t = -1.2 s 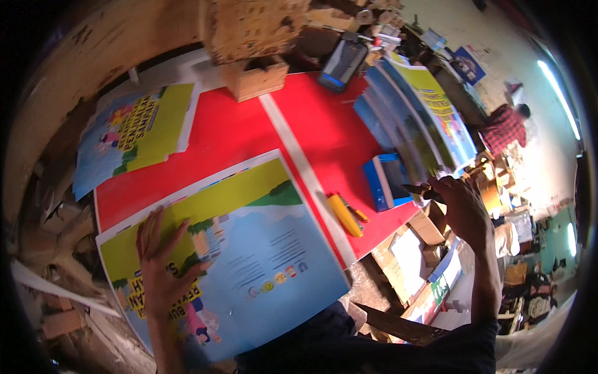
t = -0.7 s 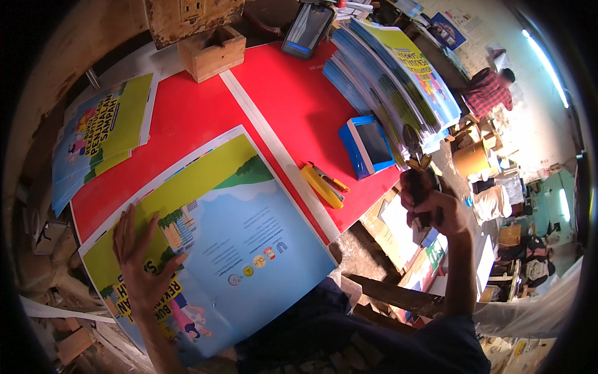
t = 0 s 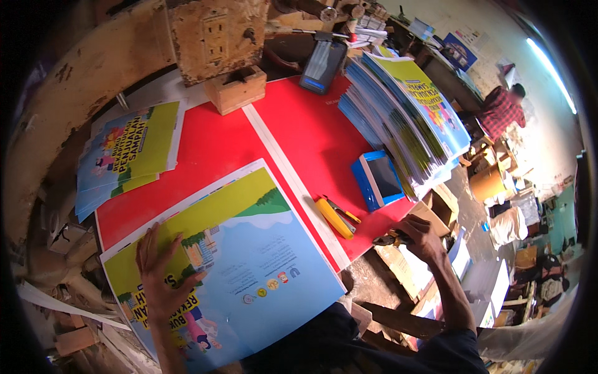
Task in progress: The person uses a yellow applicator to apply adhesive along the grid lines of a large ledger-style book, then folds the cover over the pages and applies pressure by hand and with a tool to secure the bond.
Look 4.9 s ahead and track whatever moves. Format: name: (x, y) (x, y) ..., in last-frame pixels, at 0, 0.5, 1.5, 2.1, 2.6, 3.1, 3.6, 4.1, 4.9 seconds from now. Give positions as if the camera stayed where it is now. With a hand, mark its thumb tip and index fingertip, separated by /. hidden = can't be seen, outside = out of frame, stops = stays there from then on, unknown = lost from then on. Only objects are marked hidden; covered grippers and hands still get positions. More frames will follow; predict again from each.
black and yellow pliers: (394, 237) (425, 186) (404, 162) (301, 164) (305, 161) stops
right hand: (402, 240)/(394, 225) (406, 191)/(410, 182) (397, 171)/(403, 158) (298, 150)/(320, 131) (325, 83)/(348, 59) (331, 78)/(348, 57) (347, 102)/(349, 100) (341, 55)/(351, 56) (349, 50)/(356, 54)

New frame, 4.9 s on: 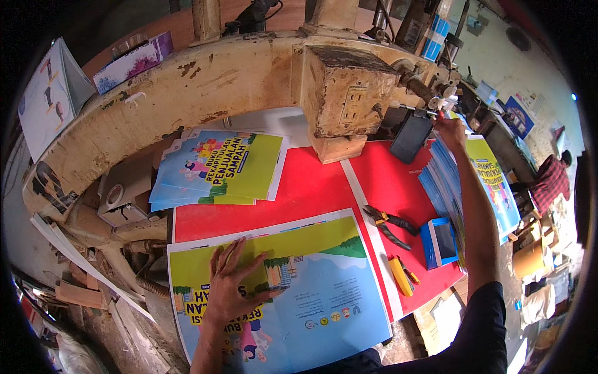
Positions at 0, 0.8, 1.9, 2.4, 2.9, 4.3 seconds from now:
large book with blue and green cover: (280, 290) (280, 290) (280, 290) (280, 290) (280, 290) (227, 321)
left hand: (275, 294)/(265, 258) (273, 292)/(266, 255) (291, 347)/(269, 312) (289, 345)/(267, 309) (287, 346)/(262, 310) outside/(127, 358)
right hand: (432, 121)/(437, 125) (435, 119)/(439, 120) (301, 332)/(288, 326) (299, 331)/(293, 321) (296, 340)/(292, 330) (280, 299)/(240, 244)

